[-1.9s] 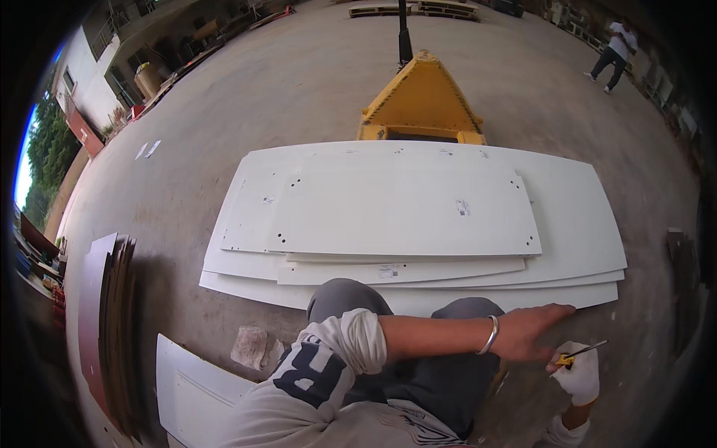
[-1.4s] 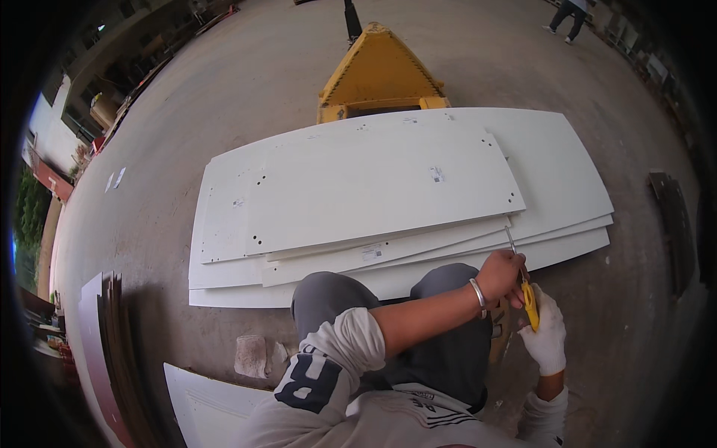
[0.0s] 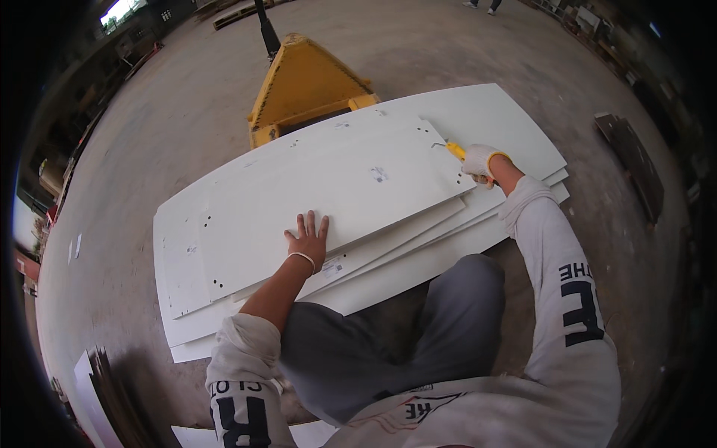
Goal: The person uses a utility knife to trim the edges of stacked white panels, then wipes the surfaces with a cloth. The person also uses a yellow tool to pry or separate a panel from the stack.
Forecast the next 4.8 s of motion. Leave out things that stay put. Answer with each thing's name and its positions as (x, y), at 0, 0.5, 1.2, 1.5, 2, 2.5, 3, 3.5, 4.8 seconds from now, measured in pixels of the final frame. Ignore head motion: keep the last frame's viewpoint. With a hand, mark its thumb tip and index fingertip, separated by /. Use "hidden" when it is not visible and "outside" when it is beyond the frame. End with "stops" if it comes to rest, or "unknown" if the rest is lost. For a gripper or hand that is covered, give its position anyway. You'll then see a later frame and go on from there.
yellow air blow gun with metal nozzle: (457, 150) (502, 237) (454, 207) (326, 233) (271, 239) (279, 234) (317, 182) (298, 213) (433, 224)
white panel with drilled holes and label: (326, 197) (326, 197) (326, 197) (326, 197) (326, 197) (326, 197) (326, 197) (326, 197) (322, 182)
left hand: (314, 251)/(323, 217) (317, 252)/(328, 218) (327, 240)/(328, 211) (336, 239)/(333, 213) unknown
right hand: (467, 172)/(471, 172) (510, 255)/(515, 255) (463, 223)/(471, 225) (341, 246)/(358, 232) (287, 243)/(297, 231) (301, 232)/(307, 222) (336, 204)/(346, 195) (312, 225)/(321, 213) (443, 242)/(452, 239)

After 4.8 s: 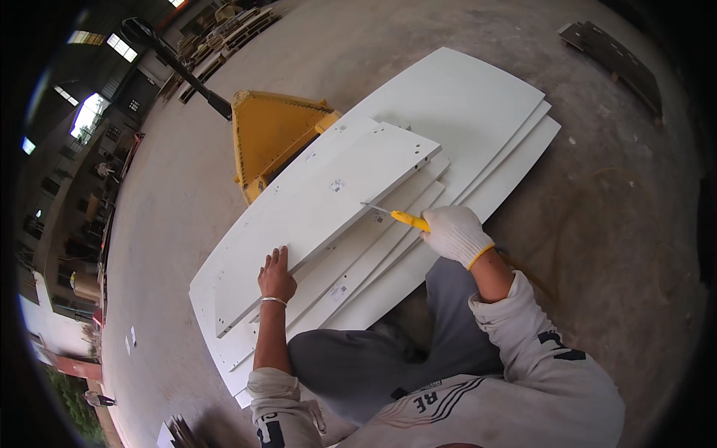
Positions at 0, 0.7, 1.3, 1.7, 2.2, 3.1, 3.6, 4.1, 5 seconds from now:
yellow air blow gun with metal nozzle: (409, 220) (412, 228) (425, 203) (385, 250) (399, 215) (412, 221) (411, 195) (407, 178) (422, 131)
white panel with drilled holes and label: (310, 213) (275, 159) (284, 178) (268, 177) (281, 199) (320, 238) (324, 229) (286, 211) (311, 134)
left hand: (284, 276)/(283, 247) (224, 212)/(214, 203) (227, 212)/(218, 204) (230, 194)/(224, 185) (259, 232)/(251, 226) (340, 282)/(317, 257) (251, 314)/(257, 329) (173, 299)/(179, 305) (83, 211)/(91, 206)
right hand: (424, 233)/(435, 226) (426, 239)/(437, 233) (432, 217)/(443, 211) (400, 255)/(403, 247) (410, 227)/(415, 215) (425, 232)/(425, 232) (424, 210)/(419, 210) (410, 197)/(406, 190) (403, 150)/(412, 144)

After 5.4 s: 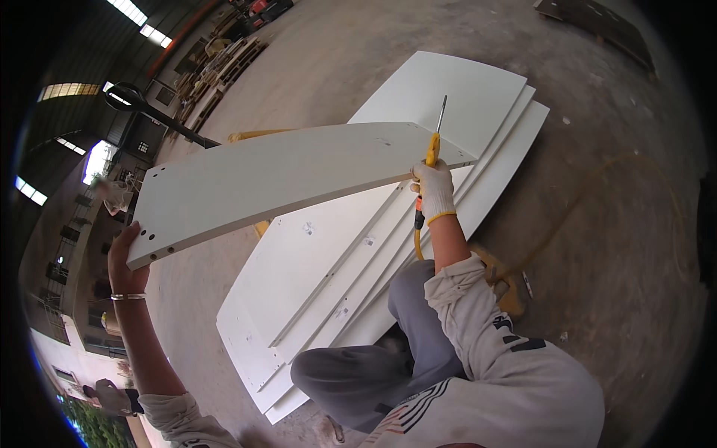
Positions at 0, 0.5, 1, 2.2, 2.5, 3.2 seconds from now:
yellow air blow gun with metal nozzle: (432, 150) (451, 141) (476, 178) (457, 250) (516, 192) (466, 190)
white panel with drilled holes and label: (314, 168) (290, 150) (293, 155) (291, 187) (325, 212) (317, 258)
left hand: (130, 225)/(138, 224) (130, 193)/(138, 192) (134, 171)/(140, 173) (165, 230)/(173, 230) (210, 289)/(214, 290) (252, 351)/(256, 353)
right hand: (415, 166)/(420, 164) (431, 154)/(434, 152) (464, 204)/(462, 195) (470, 268)/(475, 256) (514, 214)/(519, 212) (476, 204)/(477, 204)

